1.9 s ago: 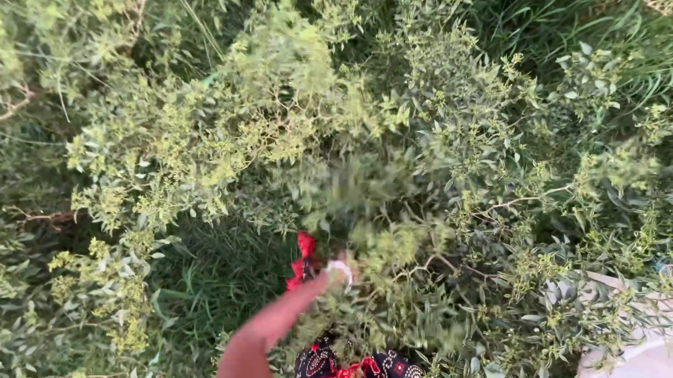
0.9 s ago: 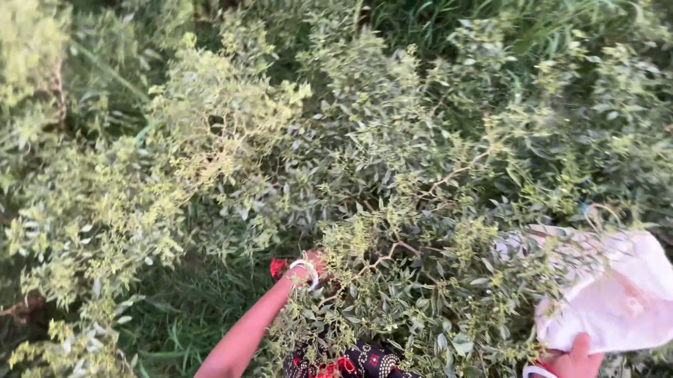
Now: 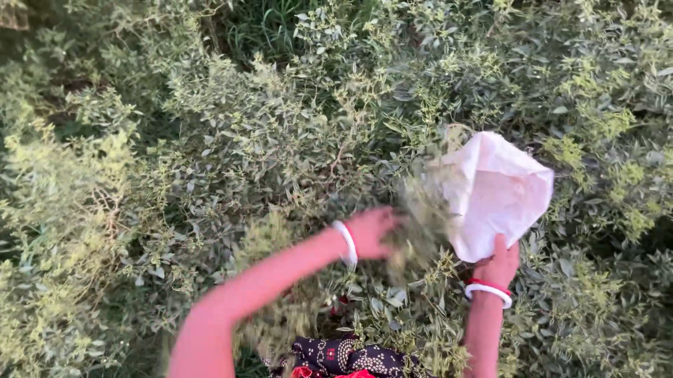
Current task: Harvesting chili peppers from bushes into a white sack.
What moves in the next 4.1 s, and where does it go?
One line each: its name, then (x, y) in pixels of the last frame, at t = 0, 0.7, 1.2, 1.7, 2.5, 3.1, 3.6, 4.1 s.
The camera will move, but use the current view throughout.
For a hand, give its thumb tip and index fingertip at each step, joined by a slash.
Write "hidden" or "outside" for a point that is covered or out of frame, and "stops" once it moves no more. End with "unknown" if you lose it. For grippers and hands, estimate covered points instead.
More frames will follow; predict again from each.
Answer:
white woven sack: (492, 194) (538, 198) (538, 211) (537, 199) (551, 230) (555, 242) (541, 247) (566, 254)
left hand: (396, 254)/(401, 212) (436, 277)/(450, 232) (439, 289)/(454, 243) (401, 291)/(406, 244) (391, 195)/(404, 168) (365, 243)/(363, 229) (346, 258)/(352, 234) (382, 167)/(367, 145)
right hand: (501, 234)/(506, 220) (552, 237)/(557, 226) (551, 253)/(554, 243) (572, 241)/(577, 228) (599, 275)/(605, 253) (613, 286)/(613, 264) (605, 291)/(602, 259) (633, 299)/(640, 277)

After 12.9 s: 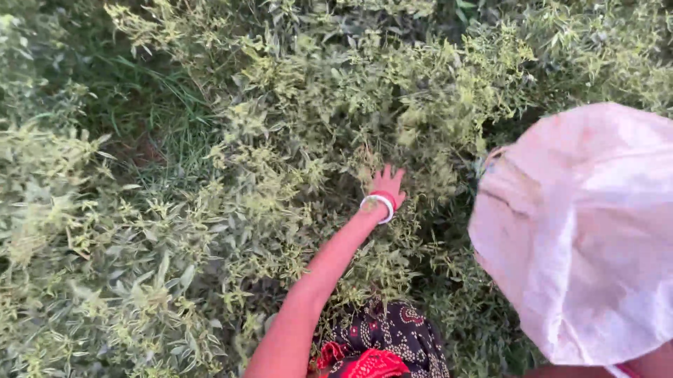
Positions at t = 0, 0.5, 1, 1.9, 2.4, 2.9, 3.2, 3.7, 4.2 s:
white woven sack: hidden hidden (594, 136) (481, 146) (481, 151) (493, 147) (483, 147) (426, 142) (373, 168)
left hand: (404, 195)/(400, 169) (394, 198)/(385, 177) (384, 253)/(381, 227) (376, 281)/(381, 265) (466, 298)/(469, 287) (379, 237)/(377, 240) (316, 212)/(327, 200) (327, 233)/(328, 222) (342, 196)/(318, 169)

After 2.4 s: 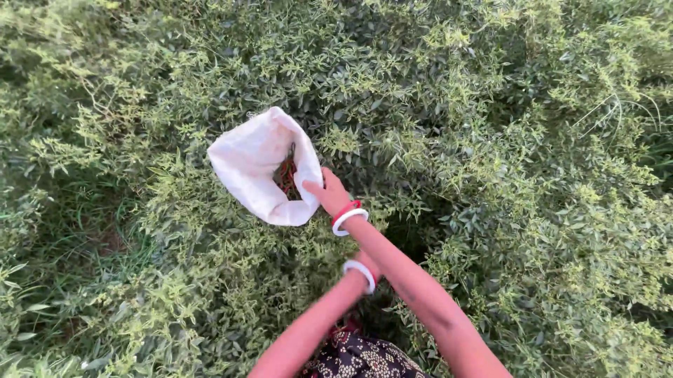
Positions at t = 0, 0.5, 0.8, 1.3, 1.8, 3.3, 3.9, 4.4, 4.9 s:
white woven sack: (266, 167) (267, 159) (261, 165) (218, 201) (184, 264) (153, 317) (157, 307) (193, 264) (275, 195)
left hand: (388, 257)/(387, 246) (304, 271)/(307, 274) (227, 311)/(228, 292) (237, 325)/(233, 314) (187, 304)/(155, 300) outside/(118, 371) (139, 356)/(102, 353) (202, 304)/(179, 279) (153, 339)/(131, 330)
right hand: (304, 184)/(308, 175) (303, 181)/(302, 169) (297, 182)/(295, 173) (263, 213)/(263, 198) (228, 283)/(229, 258) (337, 189)/(323, 160) (285, 219)/(281, 196) (257, 239)/(249, 213) (314, 183)/(312, 153)

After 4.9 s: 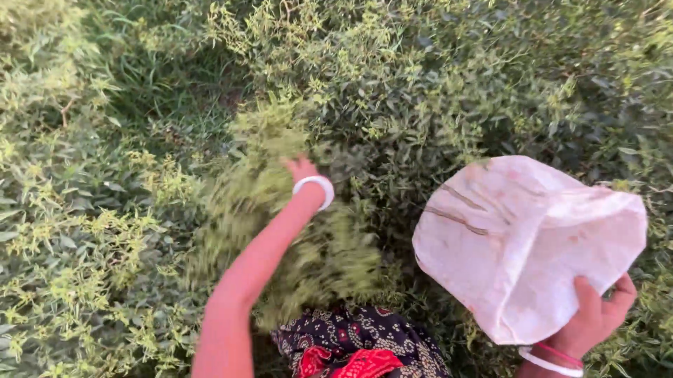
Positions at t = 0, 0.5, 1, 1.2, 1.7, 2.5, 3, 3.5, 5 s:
white woven sack: (526, 244) (500, 184) outside (654, 9) (668, 35) (587, 37) (597, 52) (618, 66) outside
left hand: (314, 190)/(310, 168) (240, 213)/(253, 184) (258, 208)/(271, 186) (271, 204)/(282, 179) (454, 168)/(468, 116) (512, 57)/outside (513, 76)/(519, 8) (535, 85)/(535, 14) outside
right hand: (577, 282)/(608, 267) (549, 208)/(588, 176) outside (656, 76)/(666, 61) (660, 108)/outside outside outside outside outside

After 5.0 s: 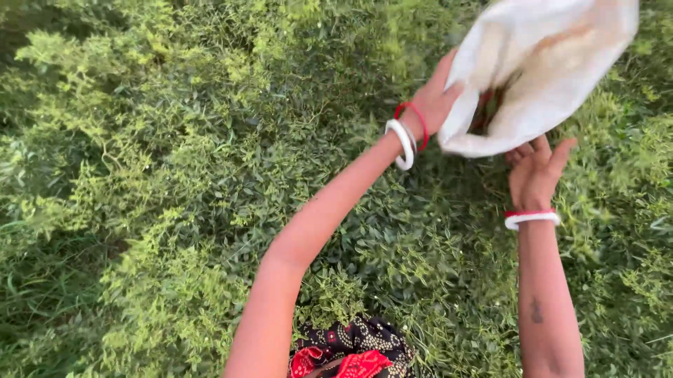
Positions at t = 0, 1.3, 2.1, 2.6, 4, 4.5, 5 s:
white woven sack: (536, 71) (525, 125) (527, 129) (526, 130) (524, 144) (512, 152) (500, 161)
left hand: (465, 85)/(457, 47) (364, 229)/(361, 210) (373, 256)/(374, 222) (373, 178)/(375, 161) (370, 248)/(367, 222) (299, 184)/(288, 173) (296, 241)/(280, 213)
right hand: (575, 142)/(524, 120) (535, 167)/(540, 153) (536, 171)/(537, 158) (531, 173)/(531, 160) (532, 187)/(539, 172) (529, 192)/(538, 174) (527, 194)/(537, 177)

